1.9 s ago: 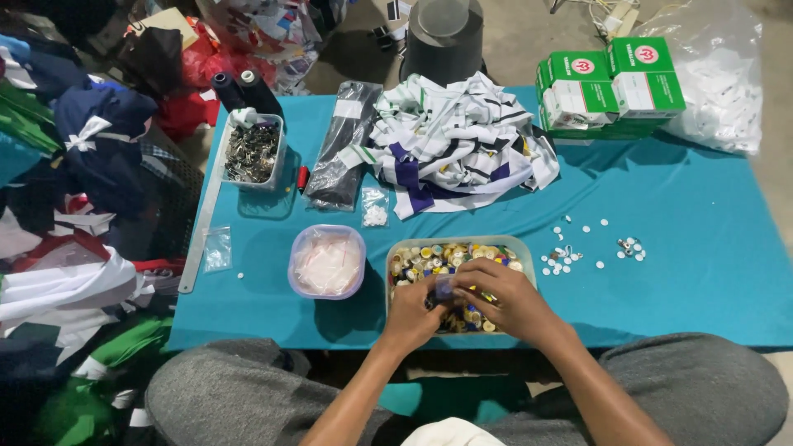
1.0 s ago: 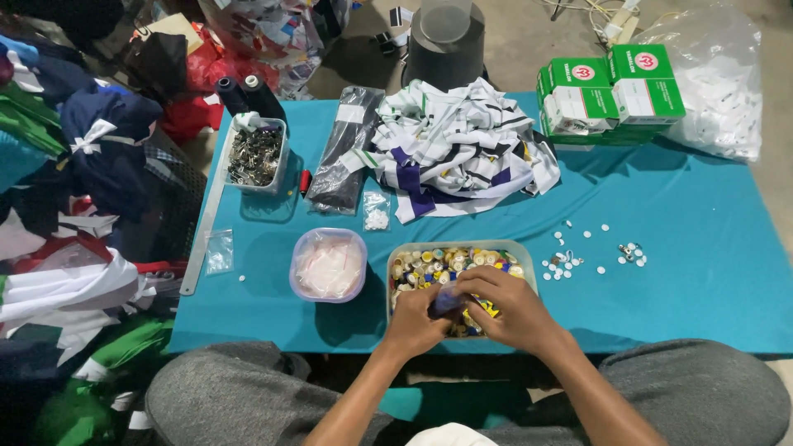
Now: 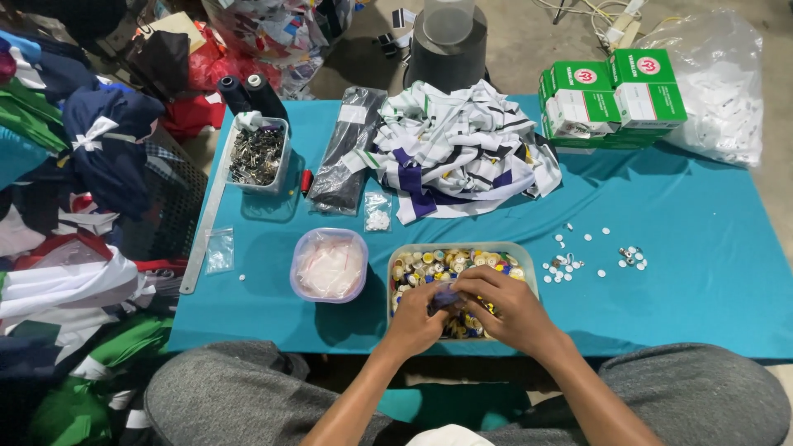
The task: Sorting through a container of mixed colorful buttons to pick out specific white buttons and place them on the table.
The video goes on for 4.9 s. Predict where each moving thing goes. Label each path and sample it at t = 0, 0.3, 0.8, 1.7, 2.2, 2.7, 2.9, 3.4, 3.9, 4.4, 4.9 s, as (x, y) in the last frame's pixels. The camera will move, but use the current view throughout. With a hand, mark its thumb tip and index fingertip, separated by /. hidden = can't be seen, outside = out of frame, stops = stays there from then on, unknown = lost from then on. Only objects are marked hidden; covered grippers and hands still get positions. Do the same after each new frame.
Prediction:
small clear plastic bag of dark blue buttons: (444, 299) (441, 301) (440, 298) (416, 284) (419, 286) (426, 292) (434, 295) (443, 300) (436, 286) stops
left hand: (458, 298)/(456, 306) (462, 305)/(455, 300) (456, 298)/(465, 282) (434, 273)/(430, 275) (436, 276)/(437, 272) (447, 283)/(446, 277) (456, 287)/(454, 282) (463, 304)/(460, 287) (455, 289)/(441, 268) (452, 283)/(444, 275) (454, 282)/(448, 268)
right hand: (467, 298)/(451, 285) (459, 302)/(444, 288) (459, 298)/(446, 283) (457, 310)/(448, 306) (476, 278)/(462, 267) (474, 286)/(461, 277) (476, 286)/(466, 277) (472, 282)/(463, 275) (465, 309)/(460, 307) (481, 266)/(470, 257) (472, 284)/(463, 274)

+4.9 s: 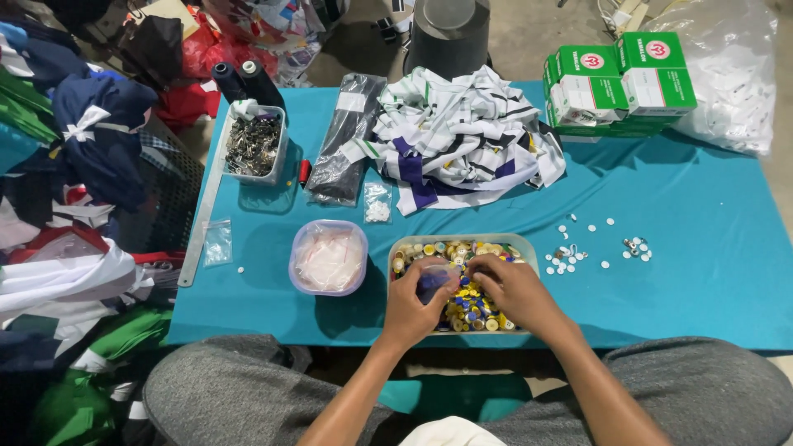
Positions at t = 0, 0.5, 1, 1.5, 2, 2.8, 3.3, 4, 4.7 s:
small clear plastic bag of dark blue buttons: (434, 281) (441, 287) (447, 294) stops
left hand: (457, 276)/(450, 262) (460, 283)/(458, 276) (467, 300)/(459, 288) (470, 298)/(463, 292) (454, 293)/(457, 283) (452, 295)/(462, 277) (461, 306)/(459, 287) (465, 299)/(463, 283) (461, 299)/(462, 281)
right hand: (475, 277)/(465, 267) (479, 277)/(468, 268) (471, 279)/(458, 275) (461, 292)/(453, 288) (463, 292)/(452, 277) (466, 292)/(454, 279) stops

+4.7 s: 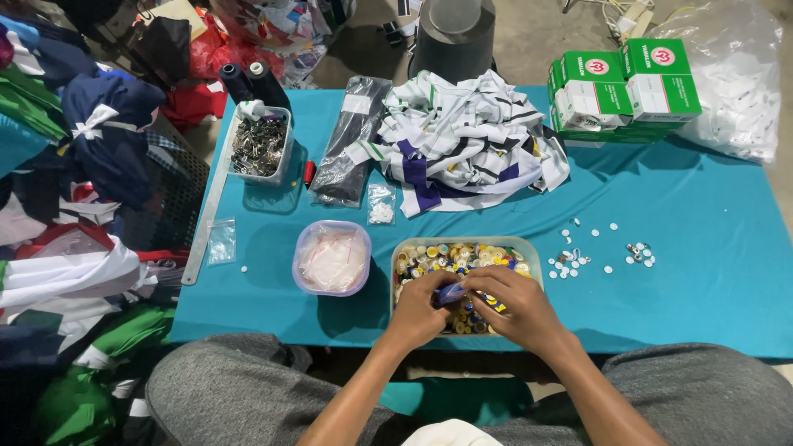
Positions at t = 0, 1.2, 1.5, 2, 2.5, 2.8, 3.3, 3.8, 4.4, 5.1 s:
small clear plastic bag of dark blue buttons: (449, 294) (451, 293) (448, 298) (450, 294) (448, 290) (444, 286) (434, 284) (437, 284) (442, 288) (448, 293)
left hand: (465, 301)/(465, 283) (473, 301)/(457, 294) (470, 309)/(462, 287) (462, 299)/(458, 291) (465, 294)/(467, 282) (464, 293)/(461, 273) (461, 278)/(449, 281) (463, 277)/(453, 280) (467, 290)/(457, 281) (465, 302)/(465, 280)
right hand: (472, 296)/(459, 286) (474, 290)/(459, 281) (469, 301)/(455, 285) (472, 298)/(457, 283) (472, 292)/(458, 276) (478, 278)/(471, 261) (472, 281)/(464, 272) (486, 277)/(472, 262) (488, 281)/(470, 273) (464, 296)/(460, 280)

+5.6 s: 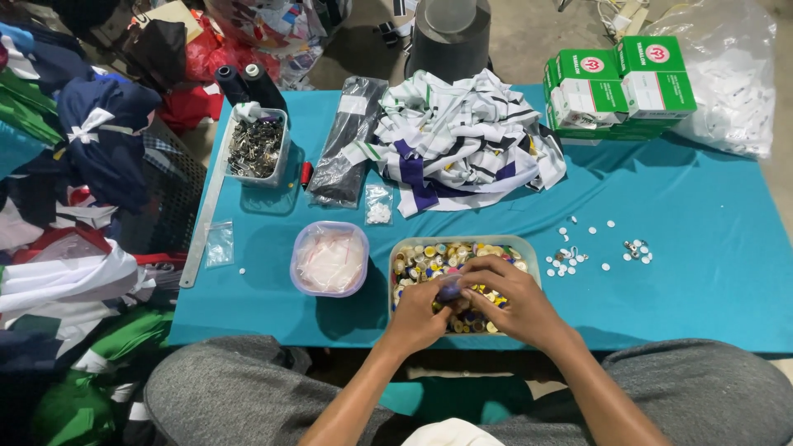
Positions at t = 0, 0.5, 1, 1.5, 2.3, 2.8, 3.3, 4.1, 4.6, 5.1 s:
left hand: (462, 300)/(461, 285) (462, 299)/(461, 290) (463, 298)/(459, 289) (452, 291)/(462, 286) (457, 280)/(447, 274) (461, 278)/(454, 269) (459, 283)/(452, 278) (459, 285)/(453, 278) (457, 286)/(453, 278) (466, 301)/(456, 281)
right hand: (468, 292)/(458, 283) (469, 295)/(453, 285) (470, 295)/(455, 282) (471, 292)/(456, 279) (465, 305)/(467, 303) (473, 278)/(464, 267) (486, 262)/(468, 257) (473, 279)/(461, 269) (480, 289)/(464, 280) (470, 281)/(458, 275)

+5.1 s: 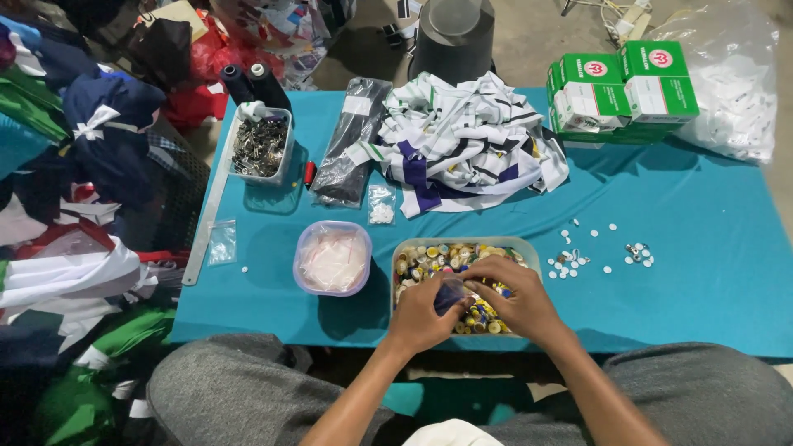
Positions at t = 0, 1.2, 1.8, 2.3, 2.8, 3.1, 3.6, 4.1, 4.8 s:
left hand: (468, 302)/(459, 281) (463, 305)/(462, 282) (464, 300)/(462, 296) (461, 302)/(463, 287) (465, 304)/(461, 297) (467, 307)/(466, 292) (457, 304)/(464, 295) (453, 304)/(461, 290) (455, 300)/(463, 286)
right hand: (472, 282)/(460, 275) (472, 299)/(458, 284) (477, 299)/(455, 283) stops

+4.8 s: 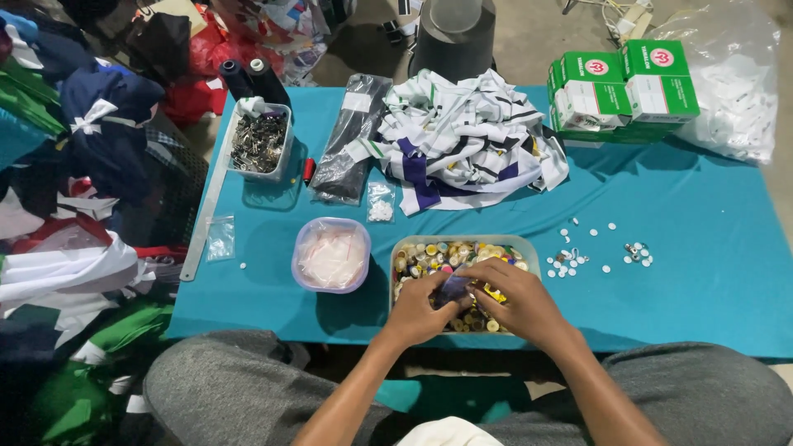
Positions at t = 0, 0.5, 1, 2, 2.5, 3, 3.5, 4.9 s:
small clear plastic bag of dark blue buttons: (450, 291) (451, 287) (451, 286) (435, 280) (434, 279) (436, 282) (448, 292) (433, 277)
left hand: (455, 298)/(463, 284) (461, 293)/(465, 285) (459, 290)/(463, 294) (458, 280)/(444, 264) (458, 279)/(446, 267) (460, 280)/(450, 269) (464, 301)/(456, 278) (448, 272)/(444, 259)
right hand: (476, 293)/(457, 274) (476, 289)/(460, 272) (475, 288)/(458, 273) (464, 303)/(455, 293) (494, 281)/(470, 267) (478, 280)/(466, 268) (479, 276)/(477, 260) (478, 272)/(466, 266)

